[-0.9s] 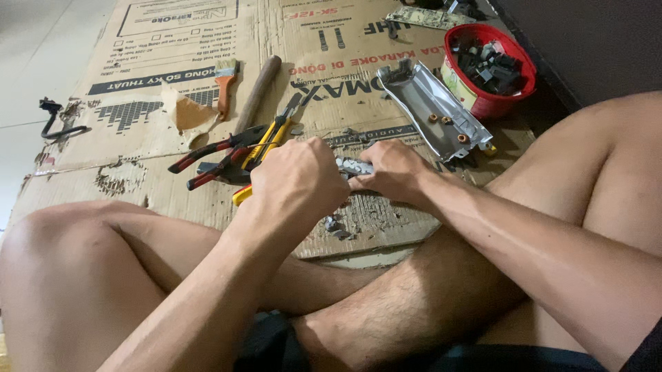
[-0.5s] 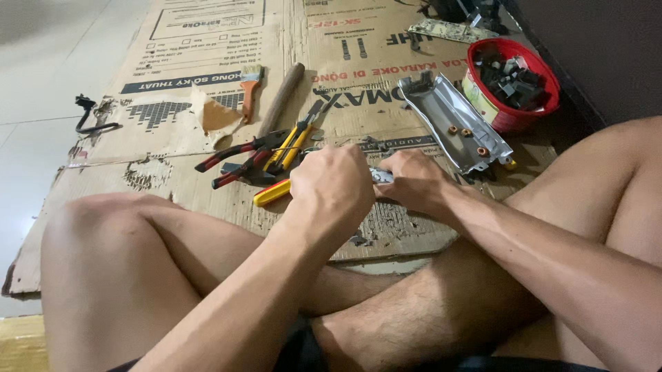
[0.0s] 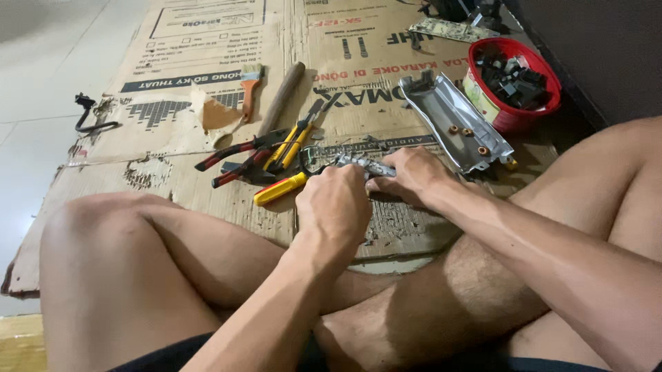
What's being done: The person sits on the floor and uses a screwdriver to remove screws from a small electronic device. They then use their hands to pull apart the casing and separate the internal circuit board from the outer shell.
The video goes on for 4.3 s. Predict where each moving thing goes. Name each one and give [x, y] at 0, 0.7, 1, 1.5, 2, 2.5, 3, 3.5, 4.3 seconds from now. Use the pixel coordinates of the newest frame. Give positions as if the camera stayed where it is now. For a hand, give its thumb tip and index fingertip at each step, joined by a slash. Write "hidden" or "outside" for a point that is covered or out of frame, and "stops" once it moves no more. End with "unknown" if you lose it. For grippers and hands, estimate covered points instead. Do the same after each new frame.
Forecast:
small circuit board with metal and grey plastic parts: [367, 166] [371, 177] [358, 159] [355, 169] [362, 174] [366, 173] [365, 181] [366, 167] [373, 153]
thin metal-shaft screwdriver: hidden hidden hidden hidden hidden hidden [354, 195] [350, 183] [327, 210]
left hand: [352, 191]/[358, 193] [349, 194]/[349, 199] [366, 192]/[366, 201] [362, 188]/[370, 184] [342, 177]/[346, 190] [367, 192]/[361, 193] [349, 186]/[355, 187] [345, 194]/[349, 193] [314, 219]/[313, 218]
right hand: [374, 186]/[386, 185] [366, 187]/[369, 163] [367, 185]/[371, 190] [384, 176]/[379, 183] [363, 189]/[366, 179] [364, 169]/[372, 187] [375, 197]/[386, 198] [376, 191]/[390, 186] [383, 188]/[403, 184]

